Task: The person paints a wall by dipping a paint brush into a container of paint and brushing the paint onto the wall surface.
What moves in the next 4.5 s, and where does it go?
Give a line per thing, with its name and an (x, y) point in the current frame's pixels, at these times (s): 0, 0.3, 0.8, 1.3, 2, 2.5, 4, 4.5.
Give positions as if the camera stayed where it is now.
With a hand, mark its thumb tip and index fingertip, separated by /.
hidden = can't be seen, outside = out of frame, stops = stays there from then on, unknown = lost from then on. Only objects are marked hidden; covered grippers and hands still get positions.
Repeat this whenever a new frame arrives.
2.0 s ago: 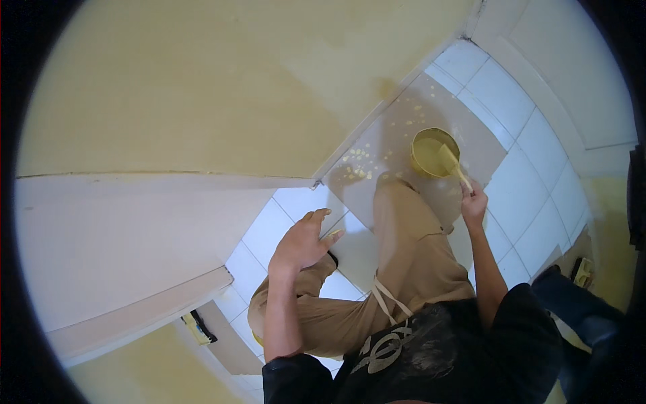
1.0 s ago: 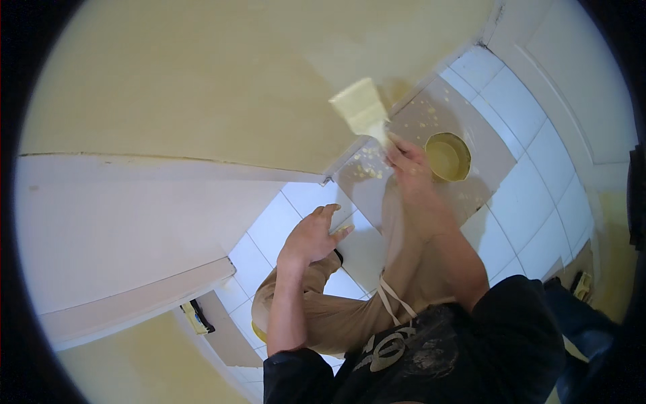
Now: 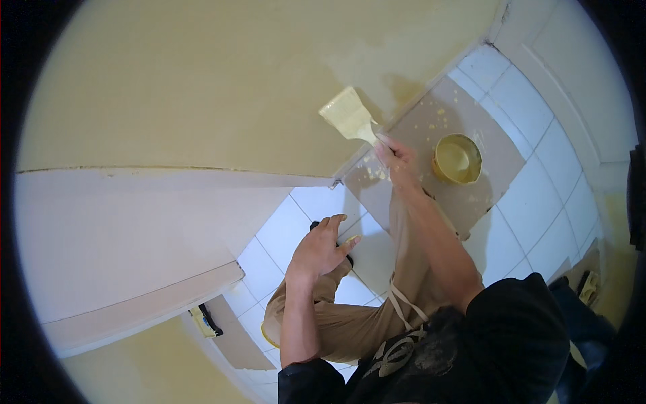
paint brush covered in yellow paint: (357, 124) (338, 118) (352, 127) (340, 123) (367, 148) (309, 112) (352, 90) (400, 125)
left hand: (358, 239)/(340, 218) (360, 240)/(344, 218) (361, 239)/(346, 217) (359, 240)/(345, 218) (361, 241)/(346, 219) (362, 239)/(344, 217) (371, 231)/(354, 210) (368, 230)/(351, 213)
right hand: (375, 143)/(372, 135) (351, 138)/(350, 128) (363, 144)/(360, 140) (353, 142)/(349, 142) (374, 161)/(373, 160) (334, 139)/(334, 130) (383, 109)/(377, 118) (404, 126)/(412, 142)

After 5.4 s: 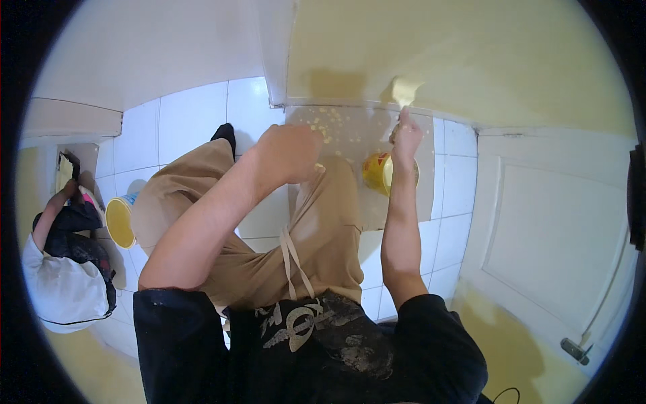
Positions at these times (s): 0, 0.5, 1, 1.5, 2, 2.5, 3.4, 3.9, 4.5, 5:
paint brush covered in yellow paint: (405, 99) (466, 90) (412, 96) (471, 85) (379, 119) (506, 109) (391, 168) (397, 169) (393, 192) (391, 191)
left hand: (316, 169)/(302, 145) (318, 176)/(306, 154) (323, 181)/(312, 156) (319, 171)/(308, 152) (320, 178)/(307, 154) (316, 174)/(307, 153) (307, 177)/(301, 147) (302, 178)/(296, 148) (305, 186)/(302, 153) (303, 191)/(302, 158)
right hand: (405, 109)/(395, 123) (477, 102)/(467, 106) (415, 105)/(404, 117) (482, 98)/(472, 102) (382, 124)/(380, 143) (502, 131)/(482, 138) (392, 171)/(397, 172) (403, 171)/(404, 178) (392, 211)/(390, 206) (388, 210)/(393, 206)

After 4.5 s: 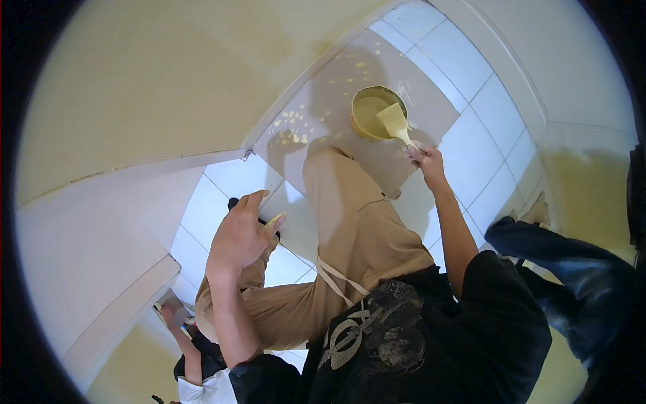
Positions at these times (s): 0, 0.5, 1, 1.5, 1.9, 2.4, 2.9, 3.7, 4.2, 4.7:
paint brush covered in yellow paint: (399, 129) (396, 130) (396, 133) (400, 133) (402, 130) (400, 126) (400, 130) (398, 130) (384, 115) (248, 38)
left hand: (280, 220)/(263, 195) (281, 226)/(264, 199) (278, 221)/(261, 196) (281, 225)/(261, 201) (276, 221)/(256, 194) (274, 226)/(257, 198) (267, 226)/(248, 199) (261, 228)/(243, 205) (261, 228)/(240, 205) (253, 218)/(234, 196)
right hand: (412, 147)/(409, 143) (408, 150)/(410, 142) (407, 155)/(409, 146) (410, 157)/(412, 148) (411, 154)/(412, 145) (410, 151)/(413, 140) (406, 150)/(408, 141) (407, 150)/(409, 141) (392, 132)/(390, 127) (263, 58)/(263, 61)

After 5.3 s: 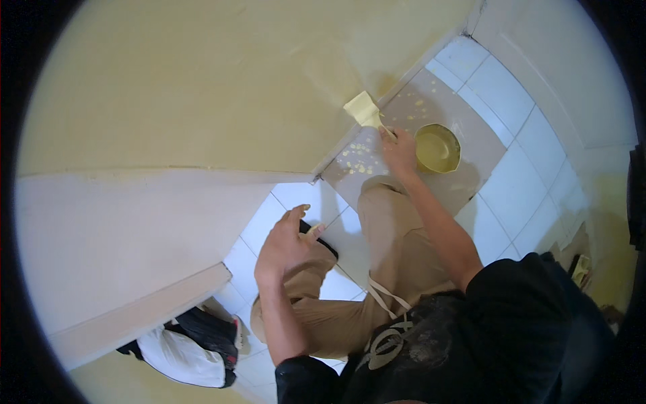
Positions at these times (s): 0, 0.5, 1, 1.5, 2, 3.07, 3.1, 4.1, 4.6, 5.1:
paint brush covered in yellow paint: (370, 117) (351, 77) (352, 81) (366, 115) (349, 82) (329, 113) (334, 110) (357, 117) (364, 115) (363, 131)
left hand: (322, 228)/(305, 207) (325, 226)/(306, 208) (339, 224)/(321, 209) (337, 227)/(319, 215) (339, 231)/(321, 212) (341, 237)/(328, 214) (340, 238)/(327, 214) (351, 232)/(336, 208) (360, 231)/(342, 205) (359, 233)/(343, 208)
right hand: (382, 127)/(385, 133) (368, 91)/(373, 100) (368, 98)/(368, 107) (375, 121)/(383, 137) (364, 93)/(371, 114) (348, 123)/(350, 120) (347, 121)/(349, 121) (362, 121)/(370, 126) (371, 123)/(372, 132) (366, 132)/(371, 143)

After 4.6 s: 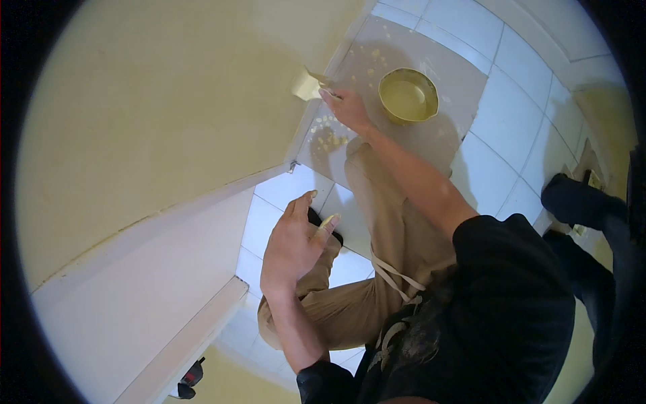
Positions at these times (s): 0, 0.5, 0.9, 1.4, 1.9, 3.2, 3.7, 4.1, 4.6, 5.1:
paint brush covered in yellow paint: (314, 89) (322, 104) (304, 79) (334, 109) (306, 88) (295, 83) (325, 102) (327, 108) (279, 73) (306, 94)
right hand: (324, 94)/(330, 103) (325, 105)/(336, 114) (313, 83)/(328, 103) (337, 110)/(348, 119) (313, 92)/(328, 103) (305, 87)/(315, 98) (327, 104)/(339, 112) (333, 110)/(343, 122) (284, 76)/(300, 88) (312, 99)/(326, 108)

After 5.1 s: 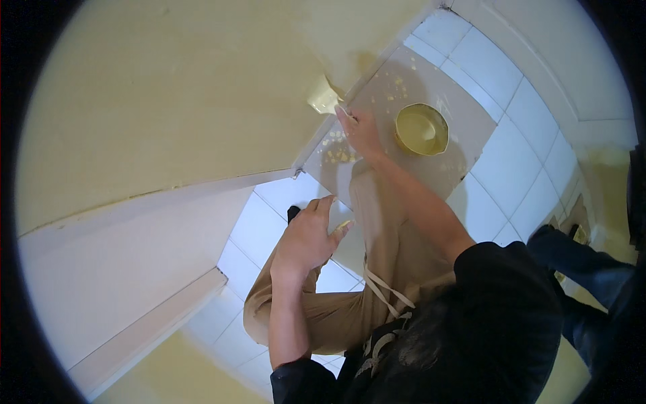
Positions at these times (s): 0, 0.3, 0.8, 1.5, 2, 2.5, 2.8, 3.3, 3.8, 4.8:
paint brush covered in yellow paint: (330, 103) (348, 108) (295, 62) (316, 84) (321, 80) (331, 101) (276, 62) (337, 124) (294, 115) (433, 114)
right hand: (335, 109)/(344, 120) (353, 113)/(362, 124) (321, 68)/(328, 91) (326, 83)/(339, 105) (333, 88)/(339, 101) (333, 104)/(343, 114) (301, 74)/(310, 95) (339, 129)/(344, 133) (308, 127)/(313, 139) (440, 115)/(449, 124)

